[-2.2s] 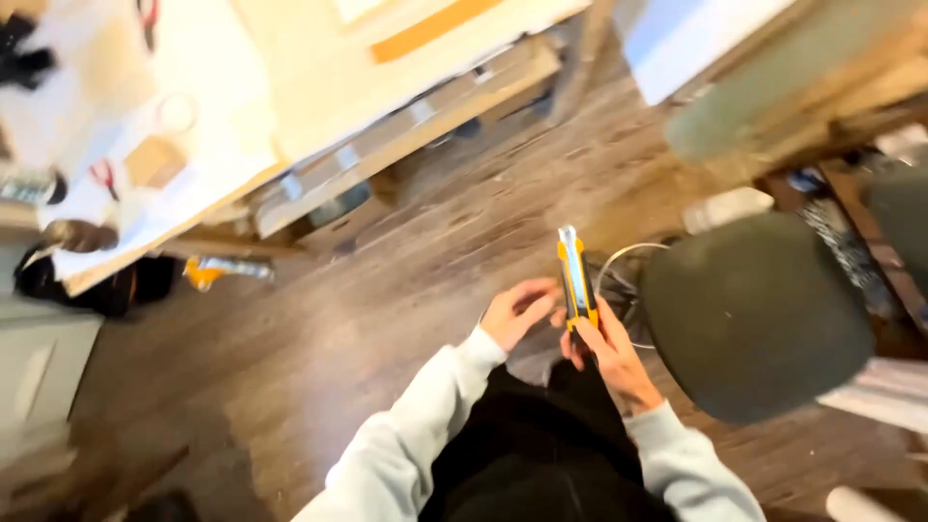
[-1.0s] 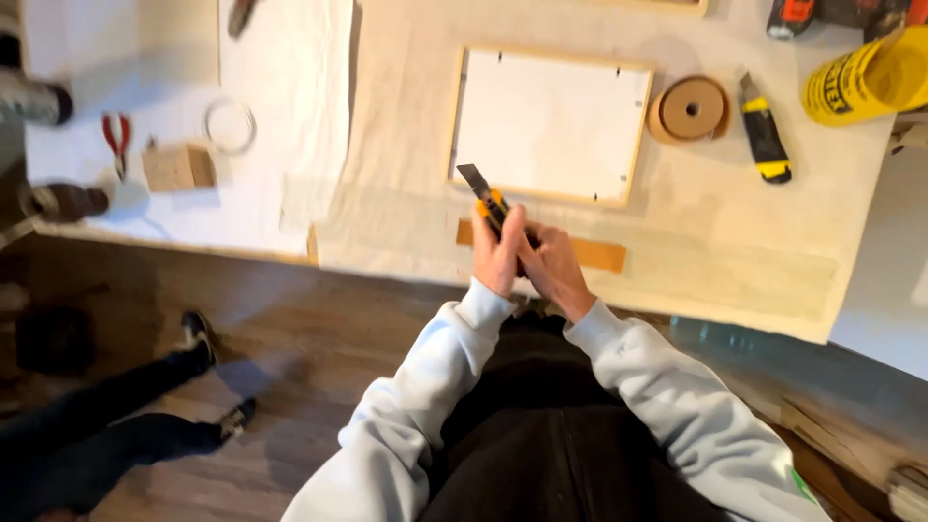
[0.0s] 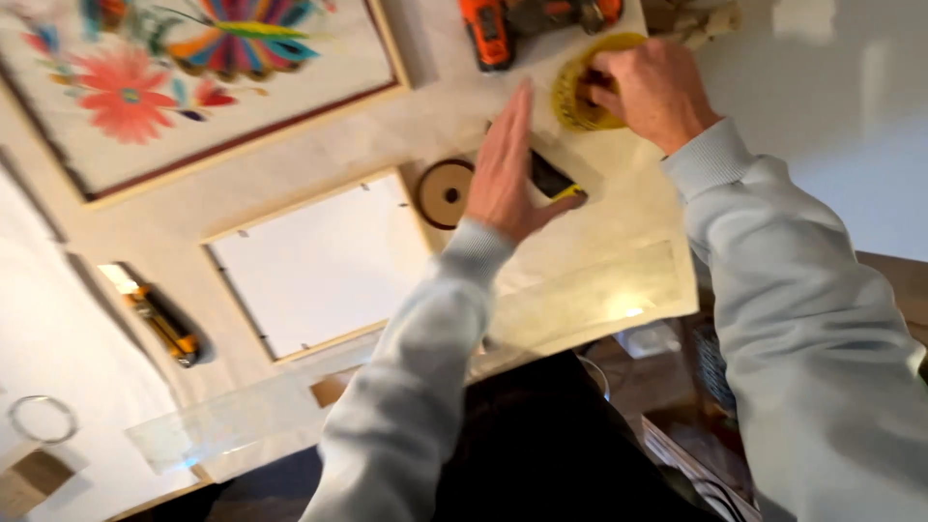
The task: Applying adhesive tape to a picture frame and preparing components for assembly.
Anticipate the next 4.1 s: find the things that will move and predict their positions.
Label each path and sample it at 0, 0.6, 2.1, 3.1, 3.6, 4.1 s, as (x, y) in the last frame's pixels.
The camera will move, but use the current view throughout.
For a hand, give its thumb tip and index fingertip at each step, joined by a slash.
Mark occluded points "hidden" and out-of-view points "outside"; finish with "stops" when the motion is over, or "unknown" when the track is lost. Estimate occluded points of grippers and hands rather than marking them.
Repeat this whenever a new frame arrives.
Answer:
strip of brown paper tape: (334, 387) (334, 387) (334, 387) (387, 369) (384, 373) (377, 374)
black foam brush with wooden handle: hidden (657, 54) (570, 265) (379, 370) (462, 339) (418, 362)
yellow plastic container: (589, 87) (608, 82) (609, 132) stops
left hand: (575, 198)/(520, 94) (633, 135)/(631, 41) (437, 372)/(430, 359) (366, 389)/(342, 367) stops
right hand: (580, 85)/(595, 68) (653, 56)/(687, 48) (595, 263)/(597, 253) (386, 372)/(389, 363) (470, 341)/(475, 331) (427, 368)/(428, 361)

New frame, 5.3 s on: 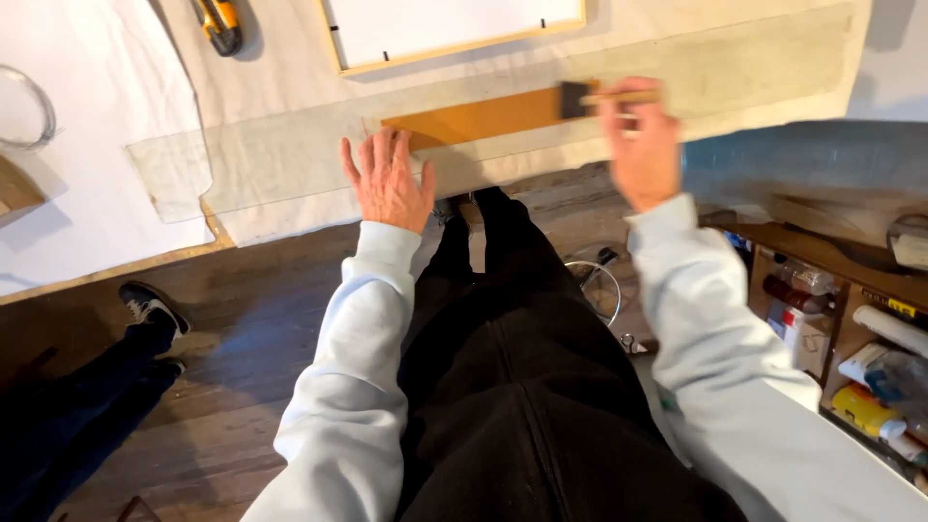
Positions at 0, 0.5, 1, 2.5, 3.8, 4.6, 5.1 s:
strip of brown paper tape: (490, 116) (457, 122) (449, 125) (485, 128) (451, 140) (470, 108) (462, 41)
black foam brush with wooden handle: (597, 99) (467, 101) (407, 131) hidden hidden hidden hidden
left hand: (428, 164)/(406, 132) (558, 177)/(528, 130) (571, 162)/(527, 117) (526, 172)/(507, 119) (440, 165)/(401, 115) (370, 163)/(337, 113) (363, 72)/(330, 21)
right hand: (603, 101)/(604, 95) (472, 107)/(478, 89) (412, 144)/(418, 120) unknown

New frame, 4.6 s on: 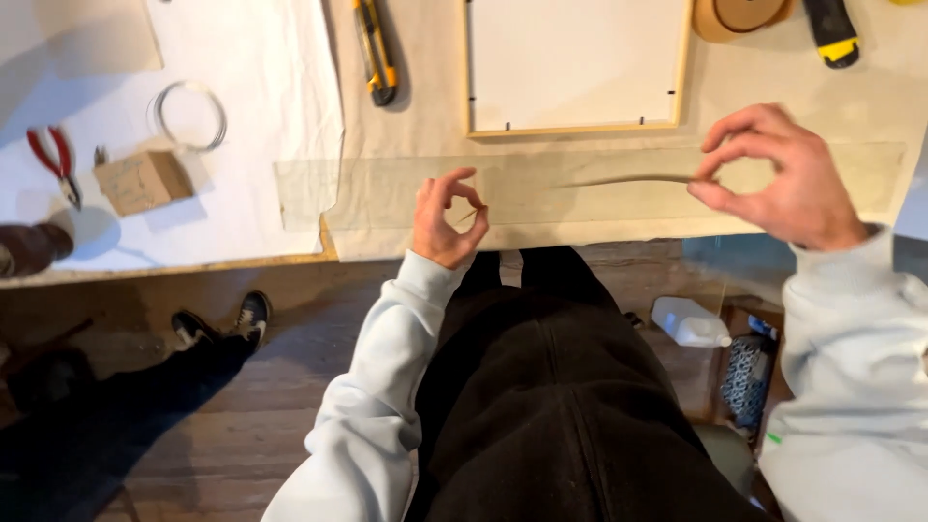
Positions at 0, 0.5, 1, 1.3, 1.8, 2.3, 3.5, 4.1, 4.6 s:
strip of brown paper tape: (587, 183) (569, 120) (562, 121) stops
left hand: (479, 209)/(469, 166) (482, 132)/(465, 88) (474, 134)/(455, 94) stops
right hand: (697, 191)/(708, 180) (664, 120)/(669, 119) (655, 125)/(659, 122) (654, 126)/(661, 123) (655, 127)/(659, 123) (652, 133)/(660, 126) (658, 132)/(681, 102) (657, 133)/(690, 107) (674, 126)/(699, 112)

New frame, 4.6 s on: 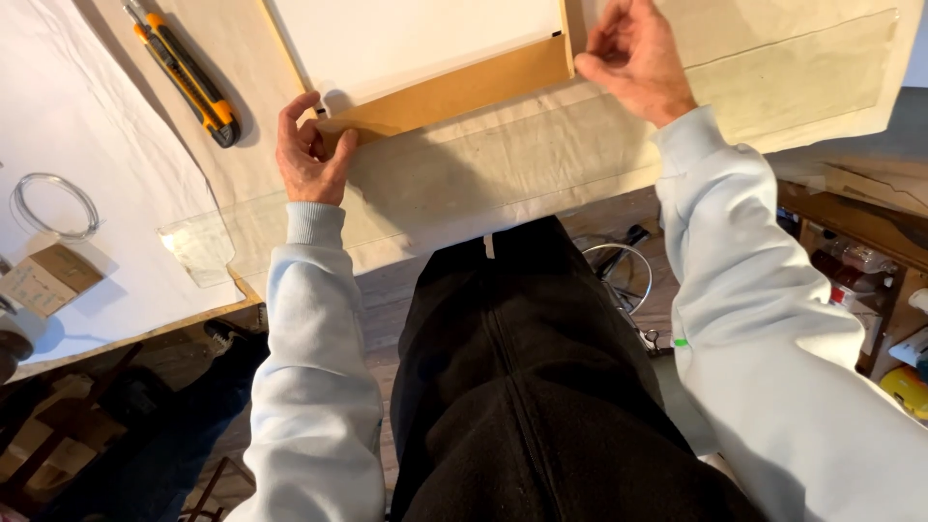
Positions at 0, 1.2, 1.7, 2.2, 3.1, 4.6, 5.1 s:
strip of brown paper tape: (444, 91) (476, 79) (471, 89) (470, 88) (465, 87) (463, 90) (450, 93)
left hand: (348, 136)/(316, 99) (372, 132)/(325, 86) (369, 136)/(325, 89) (369, 135)/(327, 90) (355, 143)/(309, 118) (346, 146)/(310, 129) (393, 184)/(352, 149)
right hand: (580, 58)/(604, 33) (595, 63)/(622, 27) (592, 66)/(621, 28) (589, 67)/(618, 27) (590, 66)/(619, 27) (587, 68)/(617, 34) (471, 170)/(460, 146)

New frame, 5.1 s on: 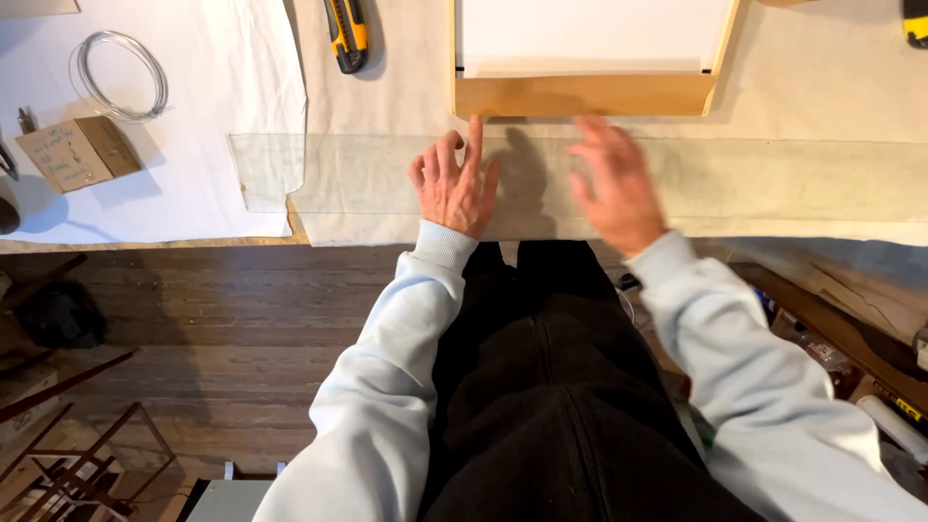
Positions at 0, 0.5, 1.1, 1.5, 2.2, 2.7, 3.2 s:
dark gray swivel chair: hidden hidden hidden (745, 483) outside outside outside
left hand: (488, 166)/(471, 118) (480, 169)/(464, 117) (457, 246)/(453, 236) (411, 221)/(429, 209) (601, 284)/(589, 277) (681, 295)/(666, 287) (695, 319)/(693, 307)
right hand: (578, 175)/(581, 149) (554, 184)/(558, 140) (721, 226)/(708, 224) (631, 236)/(642, 209) (824, 486)/(855, 508) outside outside

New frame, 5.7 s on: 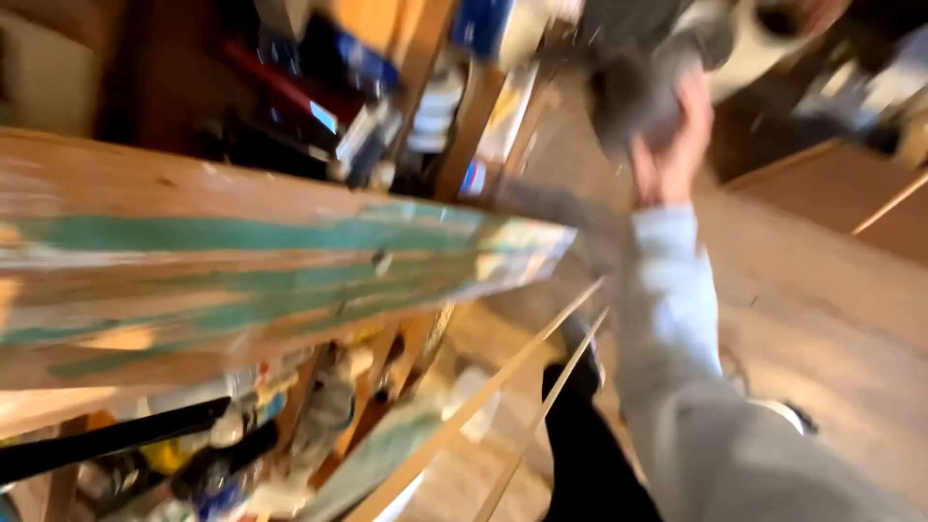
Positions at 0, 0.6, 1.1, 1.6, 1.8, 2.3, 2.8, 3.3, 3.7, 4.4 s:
gray cloth rag: (641, 96) outside outside outside outside outside stops
right hand: (696, 81)/(684, 50) outside outside outside outside outside outside outside outside outside

